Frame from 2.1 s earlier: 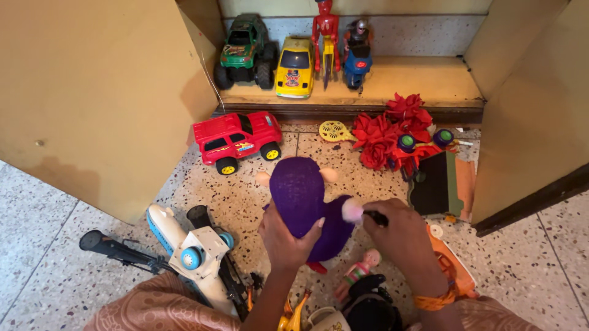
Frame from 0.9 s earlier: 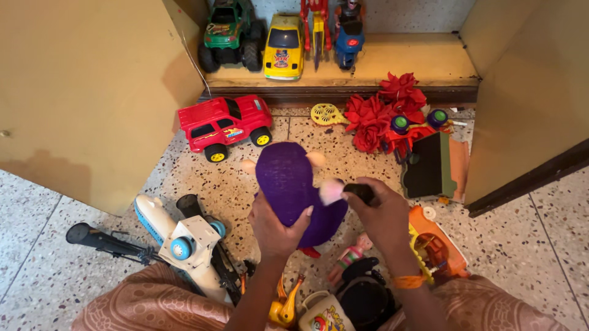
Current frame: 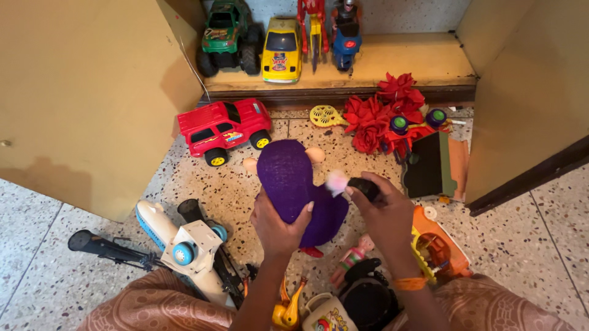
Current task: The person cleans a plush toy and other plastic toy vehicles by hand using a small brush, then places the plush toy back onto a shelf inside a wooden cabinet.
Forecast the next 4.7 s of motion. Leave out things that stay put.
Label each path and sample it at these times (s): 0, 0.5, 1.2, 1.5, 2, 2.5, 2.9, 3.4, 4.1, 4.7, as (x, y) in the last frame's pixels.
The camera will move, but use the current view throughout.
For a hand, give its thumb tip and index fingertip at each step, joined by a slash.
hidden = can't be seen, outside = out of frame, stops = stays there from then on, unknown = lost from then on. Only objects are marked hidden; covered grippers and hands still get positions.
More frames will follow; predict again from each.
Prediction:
purple plush toy: (297, 198) (300, 189) (300, 189) (300, 189) (300, 188) (299, 186) (299, 186) (298, 185) (296, 181) (295, 181)
small black-handled brush with pink bristles: (351, 185) (346, 188) (344, 190) (357, 185) (360, 181) (347, 218) (336, 194) (334, 223) (337, 228) (352, 197)
left hand: (310, 207)/(265, 184) (307, 184)/(272, 168) (307, 188)/(271, 169) (306, 188)/(271, 168) (307, 187)/(272, 169) (303, 185)/(270, 170) (302, 183)/(267, 170) (301, 178)/(274, 169) (291, 172)/(271, 167) (289, 173)/(274, 168)
right hand: (350, 191)/(360, 176) (354, 196)/(357, 181) (350, 195)/(354, 186) (367, 191)/(370, 177) (367, 185)/(373, 176) (348, 224)/(351, 215) (339, 202)/(341, 190) (334, 224)/(337, 219) (338, 226)/(339, 223) (349, 197)/(361, 186)

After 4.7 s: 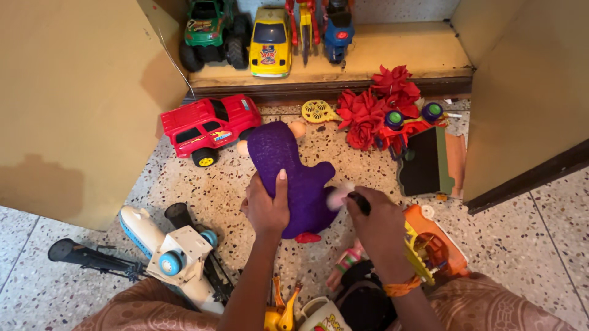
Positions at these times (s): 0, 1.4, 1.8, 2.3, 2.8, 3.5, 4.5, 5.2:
small black-handled brush with pink bristles: (350, 198) (327, 214) (341, 200) (362, 193) (357, 200) (358, 189) (355, 191) (338, 185)
left hand: (283, 174)/(267, 169) (283, 175)/(266, 170) (282, 175)/(267, 172) (281, 182)/(263, 176) (283, 188)/(264, 185) (278, 197)/(262, 192) (270, 162)/(261, 173) (271, 154)/(253, 168)
right hand: (346, 198)/(359, 186) (328, 216)/(332, 206) (346, 204)/(347, 193) (360, 198)/(370, 188) (358, 202)/(365, 191) (357, 193)/(368, 184) (358, 193)/(361, 184) (354, 191)/(351, 177)

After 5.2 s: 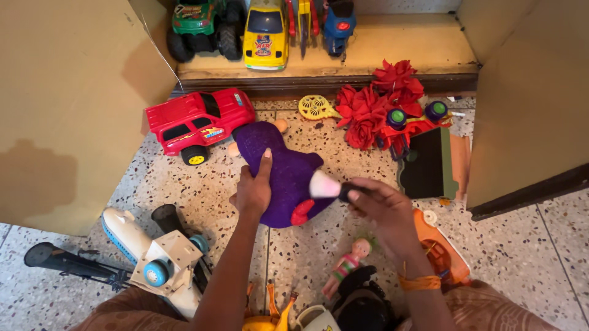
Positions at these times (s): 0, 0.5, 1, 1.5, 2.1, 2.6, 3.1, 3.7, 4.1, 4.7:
purple plush toy: (281, 176) (282, 176) (282, 176) (284, 177) (285, 177) (286, 177) (285, 177) (287, 185) (300, 204) (308, 198)
small black-handled brush with pink bristles: (340, 189) (355, 191) (350, 195) (313, 221) (300, 245) (336, 188) (350, 185) (350, 187) (339, 198) (288, 217)
left hand: (268, 154)/(248, 167) (266, 155)/(250, 168) (265, 155)/(249, 166) (267, 156)/(249, 168) (267, 157)/(248, 169) (269, 157)/(249, 169) (268, 156)/(252, 169) (255, 174)/(274, 179) (314, 220)/(333, 231) (281, 258)/(251, 194)
right hand: (357, 197)/(354, 181) (355, 198)/(363, 187) (350, 199)/(354, 188) (321, 234)/(319, 222) (301, 249)/(298, 232) (336, 201)/(347, 181) (348, 198)/(359, 181) (354, 196)/(362, 180) (342, 205)/(350, 191) (293, 233)/(296, 212)

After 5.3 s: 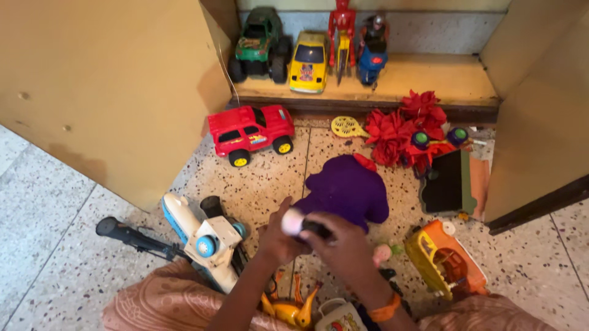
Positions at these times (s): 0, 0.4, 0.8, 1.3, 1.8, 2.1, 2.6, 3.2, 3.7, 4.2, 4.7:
small black-handled brush with pink bristles: (306, 225) (355, 199) (355, 199) (349, 203) (354, 193) (349, 188) (349, 195) (340, 208) (347, 199) (332, 209) (348, 197)
left hand: (313, 254)/(288, 200) (316, 257)/(296, 206) (317, 257)/(296, 205) (329, 235)/(309, 180) (336, 234)/(314, 191) (335, 234)/(311, 192) (339, 231)/(316, 195) (337, 234)/(317, 195) (333, 233)/(310, 192) (333, 232)/(311, 194) (334, 231)/(314, 197)
right hand: (304, 235)/(309, 216) (350, 204)/(363, 191) (353, 204)/(362, 193) (351, 212)/(359, 199) (360, 207)/(364, 190) (353, 200)/(356, 185) (351, 211)/(354, 192) (346, 221)/(347, 204) (349, 215)/(352, 197) (339, 224)/(339, 205) (355, 211)/(357, 194)

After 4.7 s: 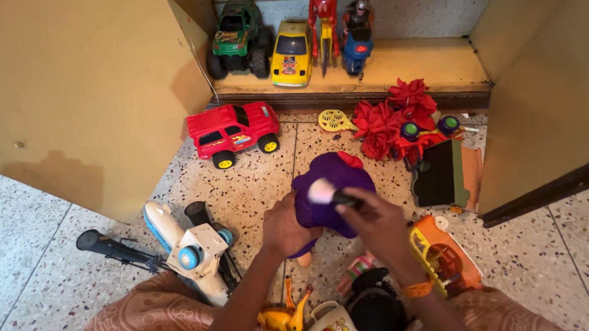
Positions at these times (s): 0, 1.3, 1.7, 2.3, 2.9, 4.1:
purple plush toy: (326, 200) (317, 194) (309, 190) stops
small black-handled brush with pink bristles: (334, 196) (355, 182) (365, 193) (349, 210) (322, 221) (349, 191)
left hand: (322, 231)/(301, 197) (316, 222)/(294, 190) (303, 215)/(287, 190) (303, 214)/(287, 189) (299, 210)/(288, 191) (299, 208)/(287, 188)
right hand: (341, 210)/(343, 192) (360, 196)/(365, 180) (370, 201)/(374, 185) (355, 219)/(354, 203) (332, 234)/(327, 215) (351, 202)/(349, 190)

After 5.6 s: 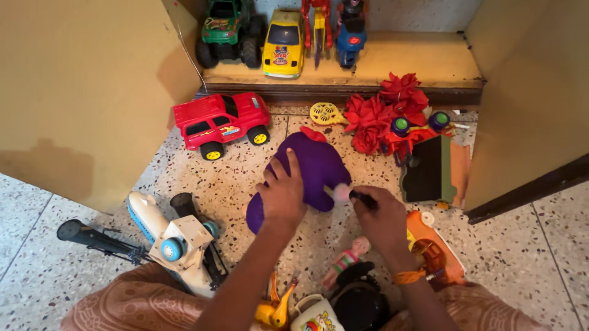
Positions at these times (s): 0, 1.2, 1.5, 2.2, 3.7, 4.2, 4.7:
purple plush toy: (301, 179) (286, 207) (286, 210) (287, 211) (278, 204) (293, 195) (302, 183)
small black-handled brush with pink bristles: (353, 196) (346, 183) (338, 199) (327, 195) (303, 241) (356, 224) (339, 229)
left hand: (297, 195)/(287, 147) (287, 220)/(289, 201) (289, 224)/(290, 204) (290, 227)/(289, 206) (281, 219)/(278, 203) (290, 199)/(276, 182) (311, 181)/(306, 167)
right hand: (356, 200)/(358, 187) (347, 203)/(350, 187) (339, 209)/(340, 195) (328, 213)/(328, 201) (313, 247)/(306, 236) (359, 199)/(359, 201) (333, 215)/(339, 199)

